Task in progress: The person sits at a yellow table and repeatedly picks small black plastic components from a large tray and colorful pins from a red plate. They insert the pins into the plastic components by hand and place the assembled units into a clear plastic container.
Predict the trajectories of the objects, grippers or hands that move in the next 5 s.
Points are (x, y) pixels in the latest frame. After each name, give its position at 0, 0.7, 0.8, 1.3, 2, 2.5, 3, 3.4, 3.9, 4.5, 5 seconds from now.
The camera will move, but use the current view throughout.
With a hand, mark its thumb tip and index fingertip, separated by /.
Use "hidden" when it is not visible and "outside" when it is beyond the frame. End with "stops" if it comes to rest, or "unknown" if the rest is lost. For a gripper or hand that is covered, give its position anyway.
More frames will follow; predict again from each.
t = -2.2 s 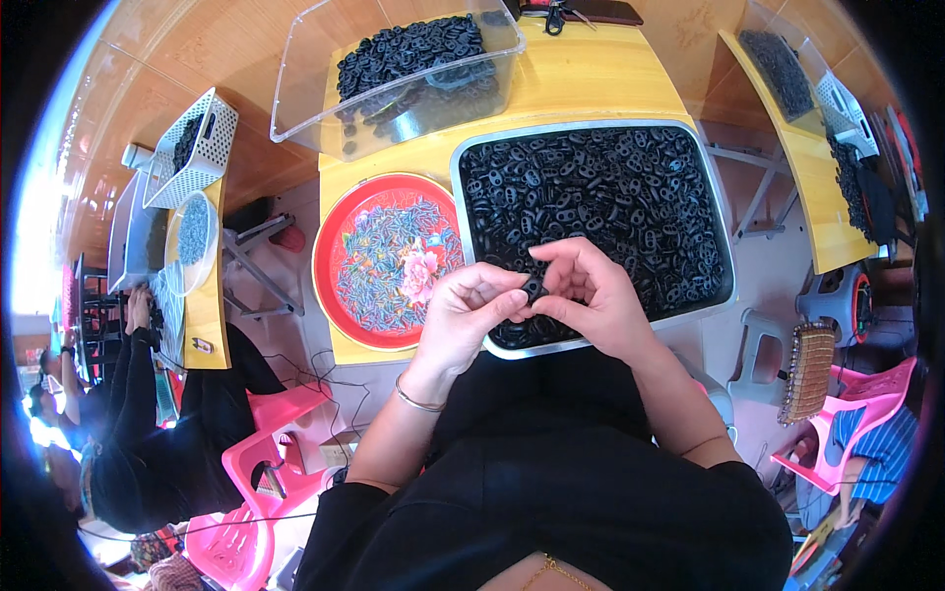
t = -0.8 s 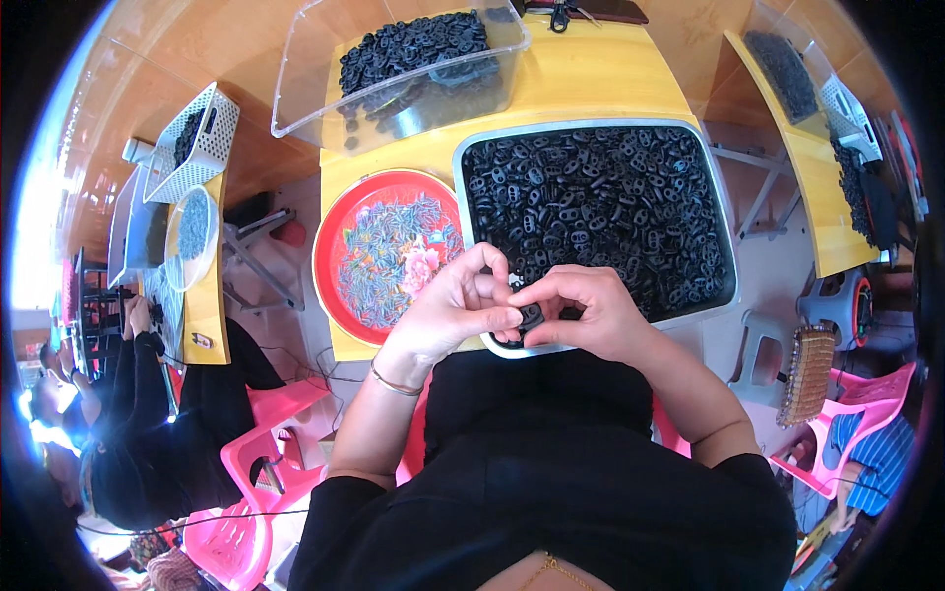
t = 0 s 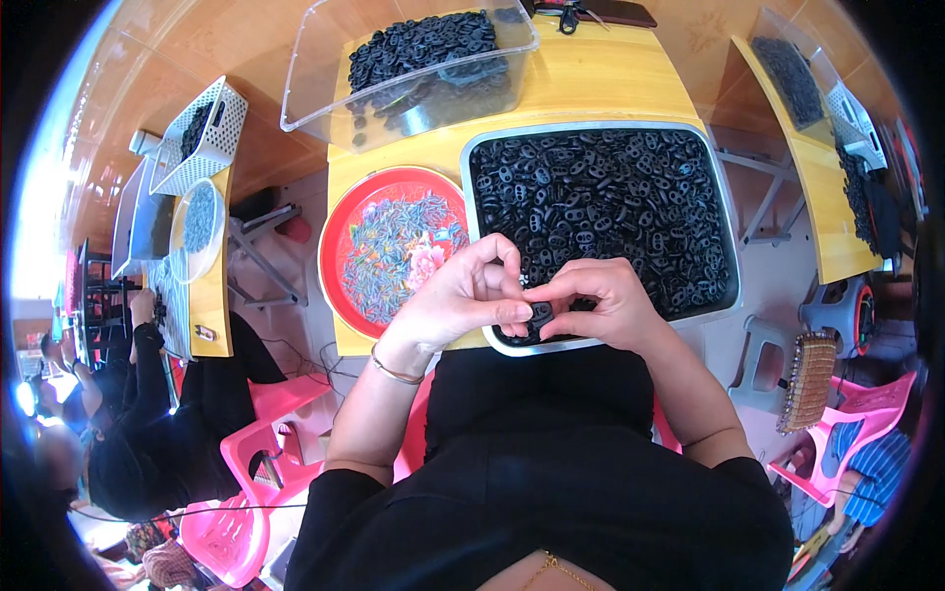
small metal pin: hidden hidden hidden hidden (448, 266) (496, 277) (511, 279) (515, 283) (558, 266) (562, 270) hidden
small black plastic insert: hidden hidden hidden hidden hidden (508, 273) (518, 275) (519, 279) (564, 264) (569, 268) (534, 280)
left hand: (528, 307)/(514, 275) (386, 92)/(385, 82) (406, 175)/(409, 167) (415, 272)/(419, 260) (439, 274)/(435, 274) (484, 282)/(475, 274) (503, 288)/(489, 258) (507, 290)/(494, 254) (499, 289)/(503, 277) (522, 277)/(519, 278) (501, 283)/(500, 266)
right hand: (543, 332)/(530, 298) (591, 283)/(578, 266) (594, 281)/(582, 267) (588, 286)/(577, 276) (524, 289)/(525, 281) (527, 274)/(511, 262) (529, 281)/(523, 262) (531, 285)/(526, 270) (571, 275)/(571, 259) (570, 280)/(564, 259) (541, 288)/(537, 272)

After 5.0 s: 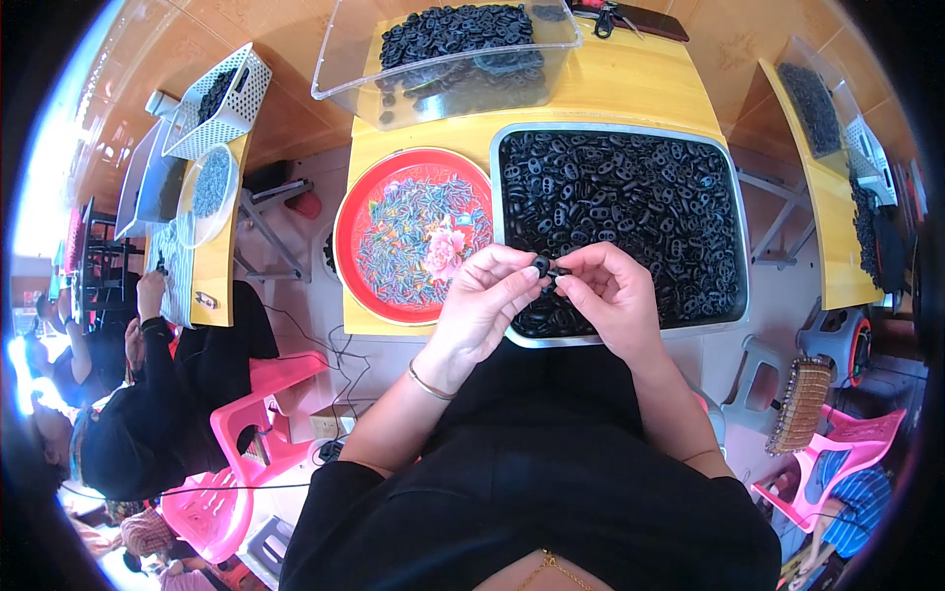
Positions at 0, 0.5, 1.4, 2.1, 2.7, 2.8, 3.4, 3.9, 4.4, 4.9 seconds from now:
black plastic cord lock: (540, 266) (550, 272) (556, 278) (564, 312) hidden hidden hidden hidden hidden hidden
left hand: (524, 272)/(525, 255) (534, 281)/(534, 261) (538, 289)/(541, 273) (551, 310)/(533, 280) (443, 39)/(438, 26) (440, 34)/(435, 18) (440, 244)/(445, 234) (443, 237)/(447, 227) (452, 241)/(455, 229) (454, 254)/(451, 246)
right hand: (564, 281)/(562, 264) (566, 283)/(570, 265) (565, 290)/(572, 280) (562, 330)/(556, 300) (571, 293)/(563, 254) (576, 290)/(568, 258) (582, 281)/(571, 264) (583, 280)/(575, 265) (502, 264)/(495, 250) (469, 253)/(472, 250)

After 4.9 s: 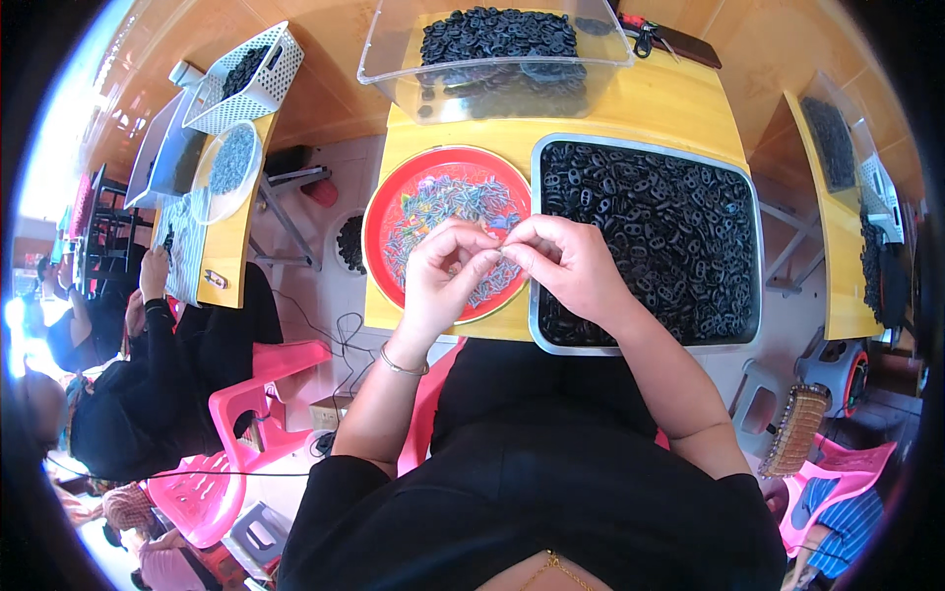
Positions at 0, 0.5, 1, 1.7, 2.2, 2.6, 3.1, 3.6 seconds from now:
small metal pin: (499, 248) (498, 256) (488, 261) (490, 257) (558, 266) (562, 265) (569, 264) (593, 266)
left hand: (494, 255)/(492, 247) (492, 256)/(489, 257) (480, 253)/(486, 280) (466, 243)/(463, 249) (545, 262)/(545, 256) (516, 259)/(524, 273) (553, 261)/(558, 262) (580, 258)/(587, 264)
right hand: (512, 256)/(513, 253) (513, 262)/(512, 251) (504, 266)/(505, 257) (506, 264)/(511, 256) (569, 280)/(570, 274) (565, 283)/(568, 272) (605, 261)/(600, 258) (613, 269)/(610, 259)

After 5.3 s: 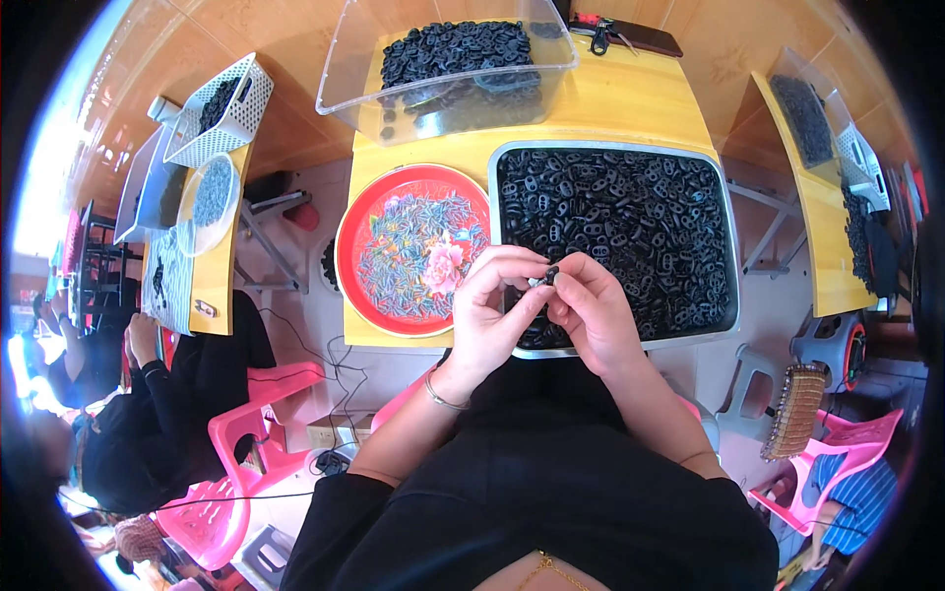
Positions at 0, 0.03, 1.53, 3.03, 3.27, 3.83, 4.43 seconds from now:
small black plastic insert: (552, 272) (552, 272) (537, 281) (595, 253) (602, 248) (599, 263) (566, 264)
left hand: (547, 289)/(543, 268) (547, 289)/(544, 269) (523, 284)/(523, 276) (515, 282)/(524, 273) (527, 286)/(526, 286) (540, 286)/(548, 277) (518, 273)/(526, 250)
right hand: (560, 276)/(555, 277) (560, 277)/(555, 278) (550, 284)/(556, 273) (598, 255)/(605, 249) (604, 256)/(596, 237) (595, 269)/(585, 253) (573, 278)/(569, 255)

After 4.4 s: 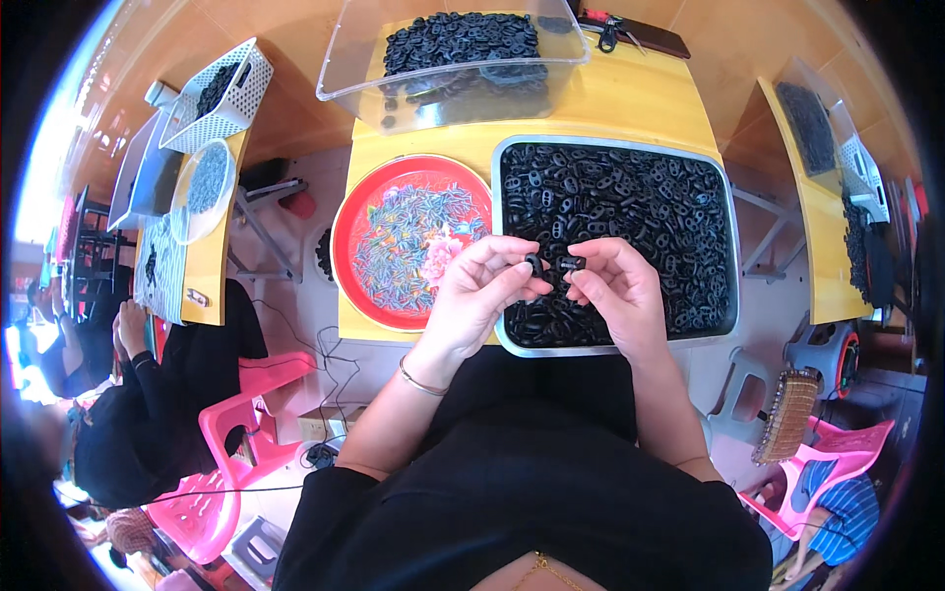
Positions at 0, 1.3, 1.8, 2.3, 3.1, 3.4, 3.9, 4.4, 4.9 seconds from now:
black plastic cord lock: (533, 264) (546, 269) (553, 274) (553, 276) (546, 284) (548, 285) (548, 306) (541, 297) (532, 284)
left hand: (521, 270)/(530, 247) (534, 280)/(539, 254) (538, 284)/(545, 260) (538, 287)/(546, 261) (530, 288)/(525, 278) (530, 291)/(528, 273) (533, 306)/(517, 287) (525, 295)/(508, 273) (517, 281)/(502, 258)
right hand: (577, 277)/(574, 253) (572, 274)/(566, 254) (564, 281)/(562, 259) (563, 287)/(562, 265) (556, 297)/(549, 266) (550, 302)/(548, 265) (543, 325)/(541, 292) (531, 316)/(528, 284) (533, 305)/(524, 266)

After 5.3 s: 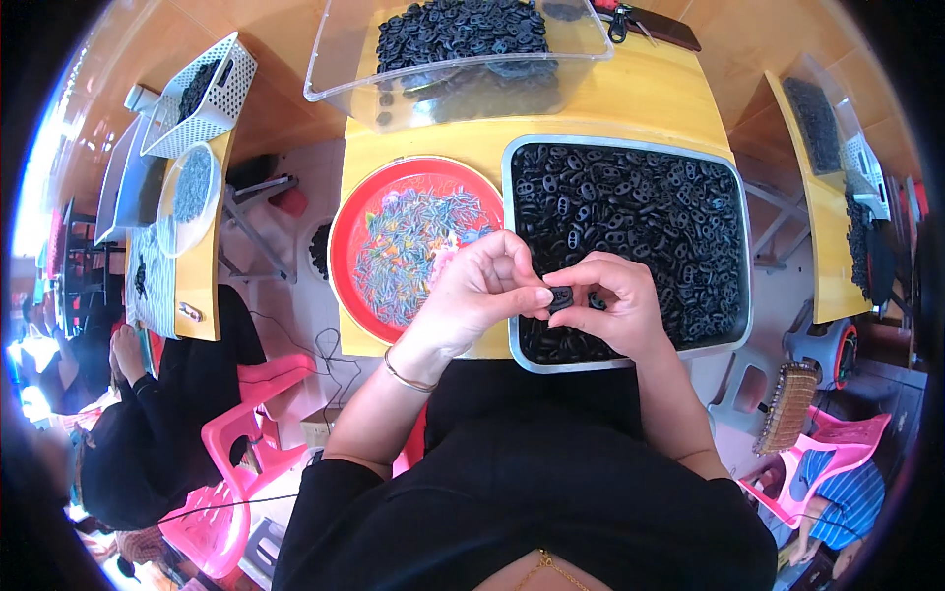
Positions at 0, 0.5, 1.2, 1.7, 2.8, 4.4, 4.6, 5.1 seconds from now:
small metal pin: hidden hidden hidden hidden (511, 269) (521, 278) (525, 283) (547, 297)
small black plastic insert: hidden hidden hidden hidden hidden hidden (553, 272) (556, 295)
left hand: (544, 296)/(526, 268) (497, 83)/(473, 85) (452, 278)/(460, 269) (438, 251)/(442, 242) (503, 277)/(503, 265) (513, 284)/(508, 268) (516, 288)/(510, 269) (536, 306)/(531, 277)
right hand: (551, 320)/(549, 280) (582, 288)/(585, 242) (593, 300)/(587, 283) (591, 301)/(585, 285) (538, 305)/(545, 291) (561, 266)/(561, 264) (564, 276)/(568, 268) (571, 300)/(561, 284)

